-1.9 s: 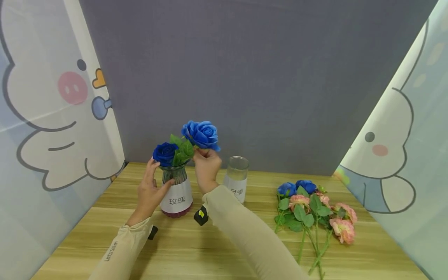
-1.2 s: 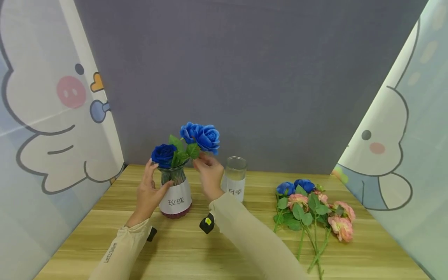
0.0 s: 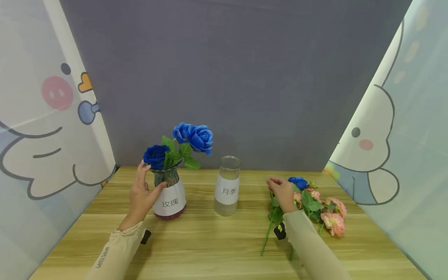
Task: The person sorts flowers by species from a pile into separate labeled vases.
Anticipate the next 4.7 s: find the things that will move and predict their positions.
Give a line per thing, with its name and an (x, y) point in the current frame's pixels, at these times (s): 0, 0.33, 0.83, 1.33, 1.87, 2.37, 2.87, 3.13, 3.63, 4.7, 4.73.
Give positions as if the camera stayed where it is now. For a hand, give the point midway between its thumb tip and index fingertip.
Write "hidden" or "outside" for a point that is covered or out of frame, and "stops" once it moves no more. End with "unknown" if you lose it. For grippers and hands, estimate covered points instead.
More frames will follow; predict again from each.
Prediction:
blue rose: (278, 188) (278, 188) (278, 188) (281, 186) (276, 186) (274, 186) (271, 178) (269, 173) (274, 166) (300, 163) (301, 163)
right hand: (269, 182) (276, 183) (278, 194) (279, 199) (279, 203) (277, 204) (270, 194) (268, 187) (276, 174) (294, 169) (294, 168)

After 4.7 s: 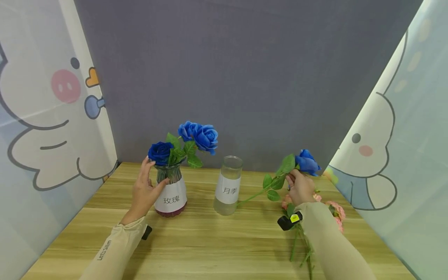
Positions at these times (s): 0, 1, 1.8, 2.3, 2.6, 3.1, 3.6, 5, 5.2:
blue rose: (306, 164) (320, 175) (293, 165) (279, 159) (255, 140) (222, 117) (202, 109) (202, 112) (194, 107)
right hand: (295, 171) (305, 176) (272, 169) (256, 159) (235, 152) (213, 137) (199, 130) (198, 130) (194, 125)

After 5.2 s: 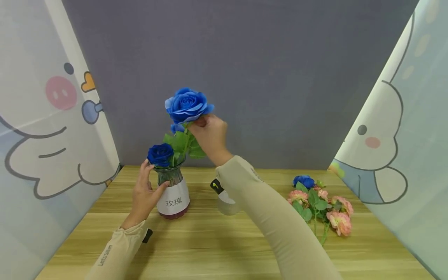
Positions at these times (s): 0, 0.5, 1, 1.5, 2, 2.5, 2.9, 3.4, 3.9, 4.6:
blue rose: (188, 107) (187, 128) (192, 136) (191, 141) stops
left hand: (156, 176) (156, 176) (157, 176) (156, 176) (156, 176) (155, 174) (188, 180) (215, 173) (230, 176) (229, 177)
right hand: (190, 126) (183, 146) (184, 155) (187, 157) (222, 178) (279, 186) (311, 203) (324, 215) (319, 222) (315, 218)

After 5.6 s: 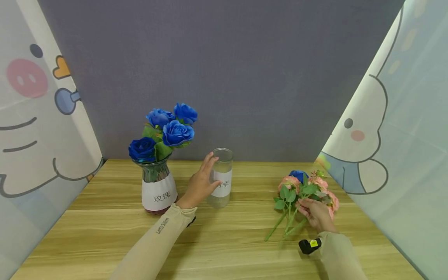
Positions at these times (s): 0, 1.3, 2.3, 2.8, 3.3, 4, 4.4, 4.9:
pink China rose sprig: (304, 190) (321, 173) (320, 180) (325, 177) (327, 167) (315, 140) (305, 131) (283, 122)
right hand: (302, 203) (314, 181) (307, 183) (313, 179) (313, 167) (301, 141) (292, 131) (273, 125)

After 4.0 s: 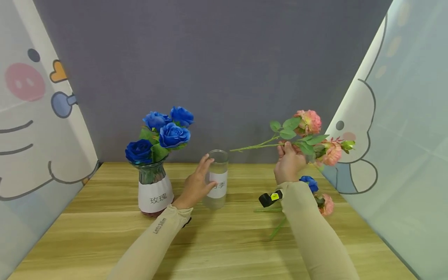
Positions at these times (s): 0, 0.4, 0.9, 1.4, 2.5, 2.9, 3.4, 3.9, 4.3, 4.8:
pink China rose sprig: (305, 140) (294, 131) (274, 122) (257, 109) (234, 130) (230, 135) (226, 136) (228, 143) (230, 144) (223, 148)
right hand: (294, 142) (285, 133) (267, 127) (250, 117) (227, 141) (225, 146) (224, 149) (225, 154) (227, 153) (229, 160)

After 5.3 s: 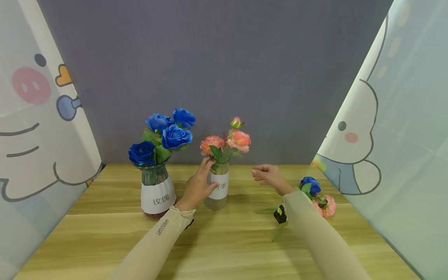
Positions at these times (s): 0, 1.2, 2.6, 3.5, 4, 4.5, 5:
pink China rose sprig: (321, 205) (321, 205) hidden (316, 202) (325, 192) (331, 181) (335, 167)
right hand: (254, 172) (302, 210) unknown

